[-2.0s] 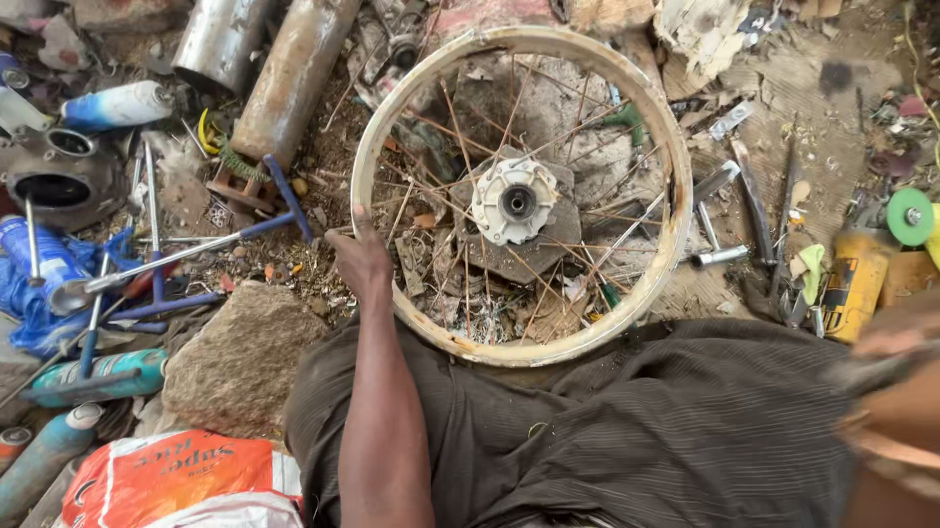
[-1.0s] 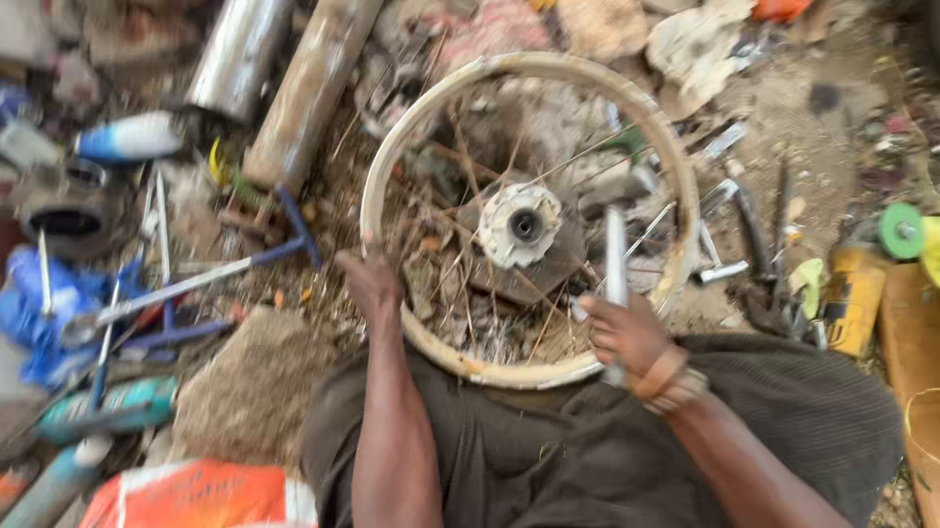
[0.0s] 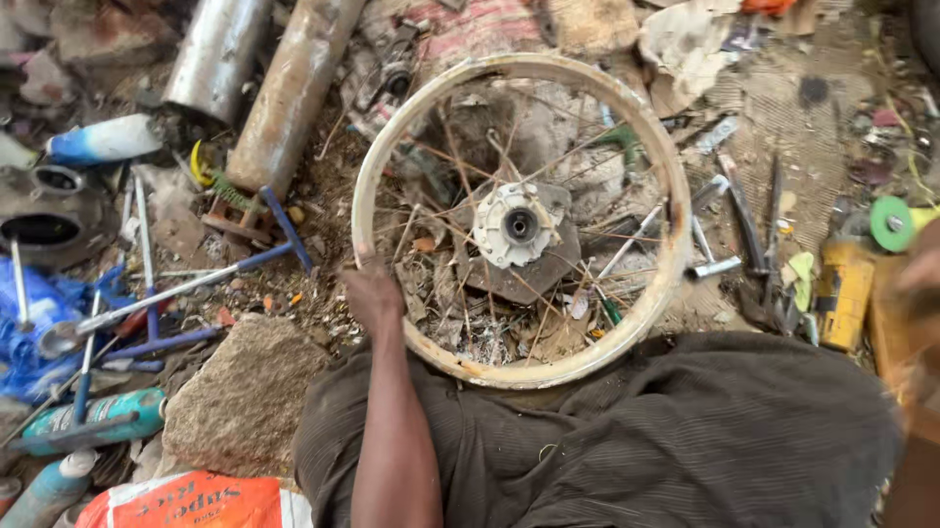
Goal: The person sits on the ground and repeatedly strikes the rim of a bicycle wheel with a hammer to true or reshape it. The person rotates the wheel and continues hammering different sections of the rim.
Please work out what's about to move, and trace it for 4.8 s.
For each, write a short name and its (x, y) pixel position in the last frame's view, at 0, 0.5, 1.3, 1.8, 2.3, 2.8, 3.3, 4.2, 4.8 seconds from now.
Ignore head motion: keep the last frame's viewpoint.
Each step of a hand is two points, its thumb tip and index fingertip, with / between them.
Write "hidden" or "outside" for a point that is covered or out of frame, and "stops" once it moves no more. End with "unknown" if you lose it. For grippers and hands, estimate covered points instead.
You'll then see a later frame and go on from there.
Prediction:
cream spoked wheel: (520, 223) (522, 220) (530, 223) (527, 220) (533, 222) (534, 222) (530, 219) (498, 213) (499, 217)
metal-handled hammer: (787, 192) (741, 175) (725, 167) (716, 161) (591, 205) (755, 48) (690, 134) (612, 236) (685, 235)
left hand: (365, 252)/(358, 271) (361, 235)/(373, 253) (369, 233)/(382, 253) (369, 231)/(379, 244) (375, 230)/(383, 244) (377, 231)/(388, 245) (382, 230)/(379, 242) (355, 257)/(344, 261) (360, 269)/(360, 290)
right hand: (840, 230)/(853, 224) (716, 289)/(728, 301) (783, 168)/(800, 164) (715, 265)/(724, 276) (599, 268)/(608, 266) (624, 145)/(641, 139) (795, 139)/(787, 171) (611, 294)/(612, 314) (652, 279)/(657, 297)

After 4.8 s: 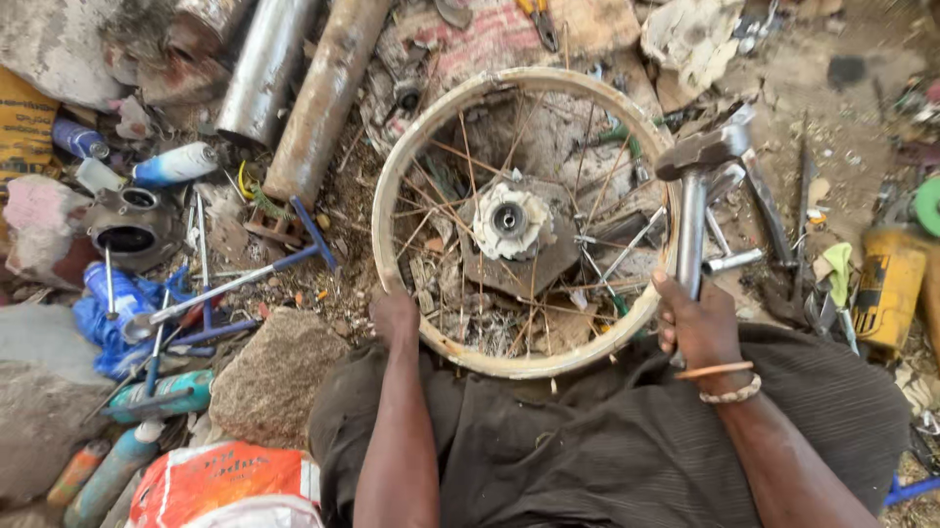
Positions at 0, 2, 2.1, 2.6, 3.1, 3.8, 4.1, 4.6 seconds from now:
cream spoked wheel: (520, 220) (540, 215) (543, 217) (544, 217) (546, 219) (545, 223) (550, 220) (532, 226)
metal-handled hammer: (692, 227) (765, 165) (747, 162) (663, 147) (627, 185) (624, 67) outside (764, 170)
left hand: (389, 272)/(390, 292) (407, 264)/(402, 274) (409, 265)/(405, 276) (410, 263)/(402, 272) (411, 267)/(403, 275) (403, 262)/(378, 260) (404, 265)/(378, 265) (488, 218)/(454, 210)
right hand: (659, 273)/(666, 292) (747, 236)/(726, 246) (826, 166)/(791, 191) (692, 223)/(695, 252) (651, 236)/(654, 260) (671, 167)/(676, 169) (606, 132)/(622, 134) (704, 234)/(716, 237)

